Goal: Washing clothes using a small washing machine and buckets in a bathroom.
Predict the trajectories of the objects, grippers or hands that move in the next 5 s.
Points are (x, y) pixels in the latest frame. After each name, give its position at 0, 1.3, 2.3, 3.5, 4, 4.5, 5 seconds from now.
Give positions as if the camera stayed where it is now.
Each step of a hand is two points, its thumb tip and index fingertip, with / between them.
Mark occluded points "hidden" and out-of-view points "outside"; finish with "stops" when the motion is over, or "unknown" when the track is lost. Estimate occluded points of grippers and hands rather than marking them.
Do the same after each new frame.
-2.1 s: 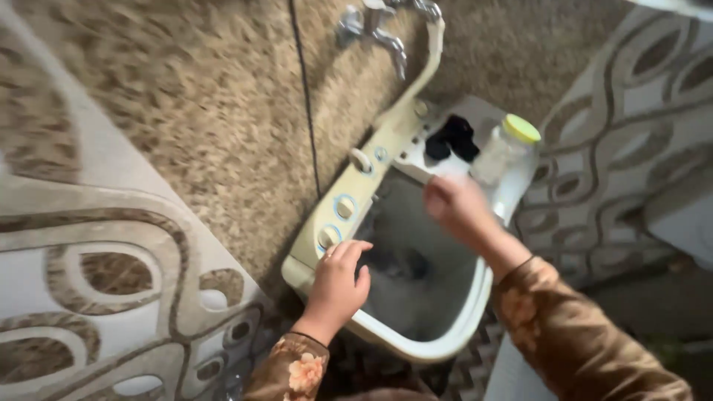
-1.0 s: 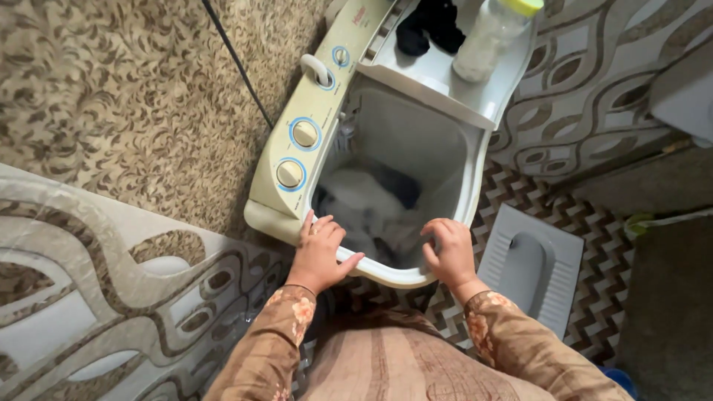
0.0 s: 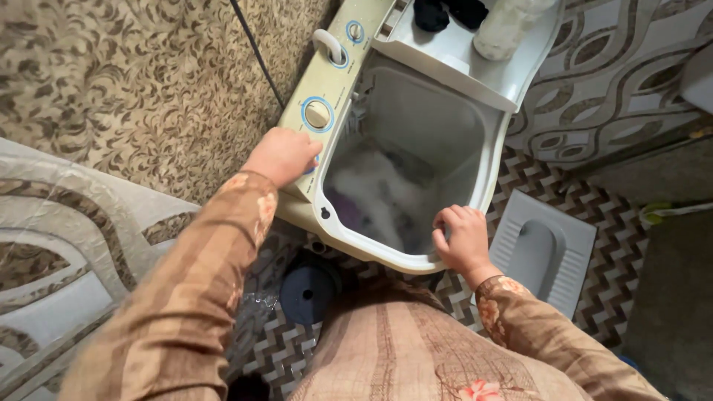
left hand: (313, 162)/(309, 153) (356, 246)/(354, 224) (306, 148)/(308, 150) (347, 277)/(347, 222) (353, 282)/(349, 222) stops
right hand: (437, 229)/(439, 226) (445, 246)/(445, 235) (443, 255)/(447, 234) (438, 254)/(459, 259) stops

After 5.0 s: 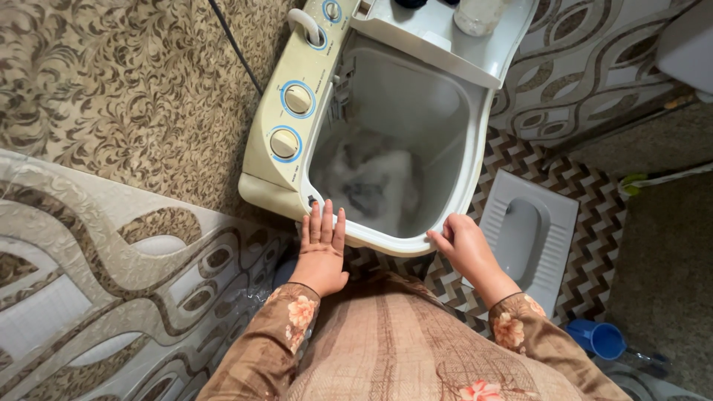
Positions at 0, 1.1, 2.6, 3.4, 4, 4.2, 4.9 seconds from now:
clear jar with yellow cap: (480, 16) (480, 16) outside outside outside outside hidden
left hand: (347, 270)/(338, 209) (380, 275)/(388, 237) (510, 6)/outside outside outside outside outside
right hand: (431, 234)/(453, 238) (492, 334)/(493, 329) (630, 163)/(631, 148) outside outside outside outside

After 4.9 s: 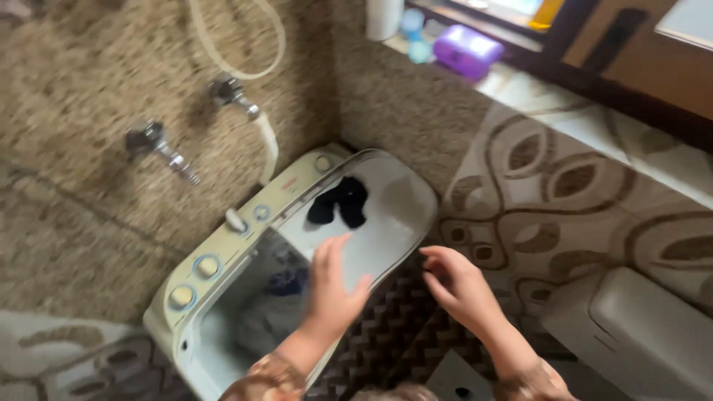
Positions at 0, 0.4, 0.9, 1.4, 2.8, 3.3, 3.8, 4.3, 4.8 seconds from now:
black socks: (340, 202) (340, 202) (332, 217) (229, 381) outside outside outside outside hidden
washing machine lid: (359, 217) (359, 217) (359, 217) (359, 217) (359, 217) (366, 223) (365, 234) (422, 212) (536, 354)
left hand: (369, 278)/(347, 237) (286, 316)/(249, 295) (254, 382)/(206, 386) outside (231, 393)/(213, 375) (338, 268)/(314, 271) (314, 276)/(310, 281) (365, 321)/(372, 320) (409, 347)/(405, 312)
right hand: (431, 273)/(429, 249) (366, 210)/(338, 191) (341, 217)/(332, 206) (227, 374)/(213, 367) (339, 304)/(336, 297) (399, 260)/(391, 245) (433, 224)/(432, 210) (434, 281)/(434, 275) (581, 395)/(582, 377)

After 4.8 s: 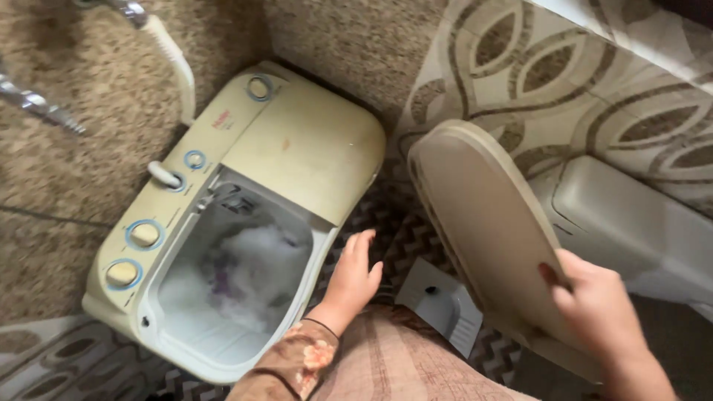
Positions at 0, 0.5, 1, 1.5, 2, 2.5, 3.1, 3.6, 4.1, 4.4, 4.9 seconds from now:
washing machine lid: (501, 245) (479, 260) (464, 248) (409, 207) (390, 195) (388, 193) (387, 203) stops
left hand: (381, 264)/(372, 231) (459, 244)/(464, 241) (422, 213)/(430, 186) (395, 235)/(395, 225) (390, 238)/(389, 230) (390, 240)/(388, 229) (395, 221)/(396, 205) (344, 239)/(338, 213) (227, 326)/(203, 304) (202, 372)/(170, 359) (231, 379)/(196, 374)
right hand: (544, 272)/(544, 256) (523, 307)/(511, 286) (517, 275)/(513, 272) (437, 217)/(434, 216) (409, 201)/(409, 200) (403, 195)/(410, 188) (410, 191)/(417, 185) (407, 179)/(413, 161) (335, 213)/(329, 187) (314, 226)/(302, 203) (305, 219)/(287, 201)

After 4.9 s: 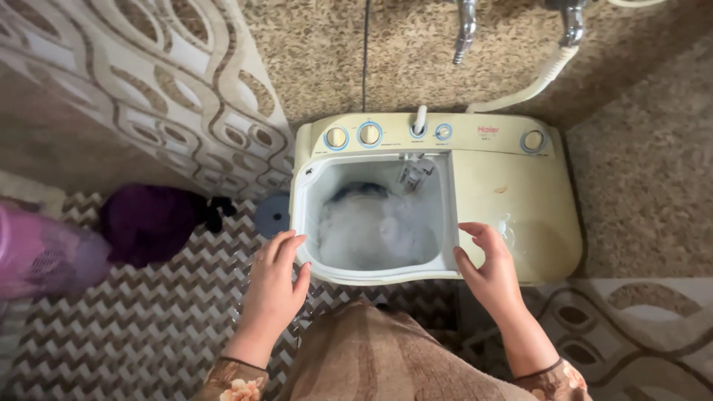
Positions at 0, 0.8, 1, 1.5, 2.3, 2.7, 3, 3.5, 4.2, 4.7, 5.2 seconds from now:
left hand: (306, 264)/(300, 236) (249, 293)/(239, 268) (213, 299)/(201, 274) (216, 255)/(214, 229) (245, 200)/(255, 187) (219, 219)/(236, 211) (216, 283)/(235, 285) outside outside outside (237, 378)/(252, 395)
right hand: (456, 249)/(463, 226) (419, 255)/(420, 236) (392, 249)/(392, 231) (364, 241)/(371, 225) (333, 249)/(343, 241) (265, 363)/(276, 363) outside outside outside outside outside

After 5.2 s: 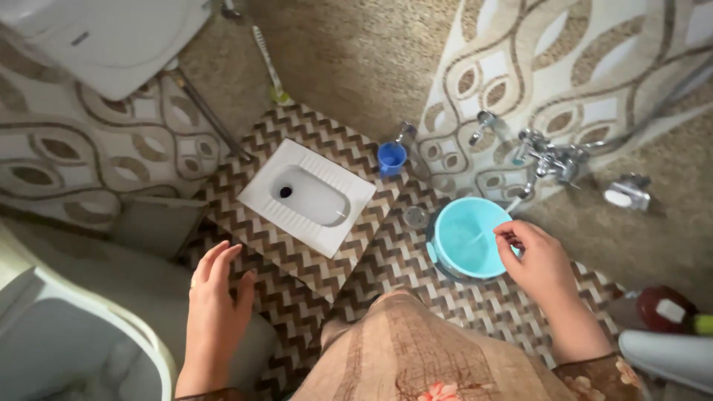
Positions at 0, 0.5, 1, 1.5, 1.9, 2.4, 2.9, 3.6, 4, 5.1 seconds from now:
left hand: (249, 274)/(237, 248) (197, 295)/(153, 264) (251, 276)/(222, 239) (292, 246)/(277, 209) (292, 256)/(277, 219) (290, 267)/(276, 234) (295, 262)/(280, 228) (280, 274)/(265, 241) (281, 278)/(266, 244) outside
right hand: (499, 239)/(500, 231) (454, 208)/(456, 174) (486, 201)/(491, 169) (533, 227)/(542, 198) (526, 221)/(532, 195) (593, 206)/(600, 200) (585, 211)/(591, 204) (561, 201)/(565, 193) (556, 202)/(559, 192) (346, 205)/(340, 198)

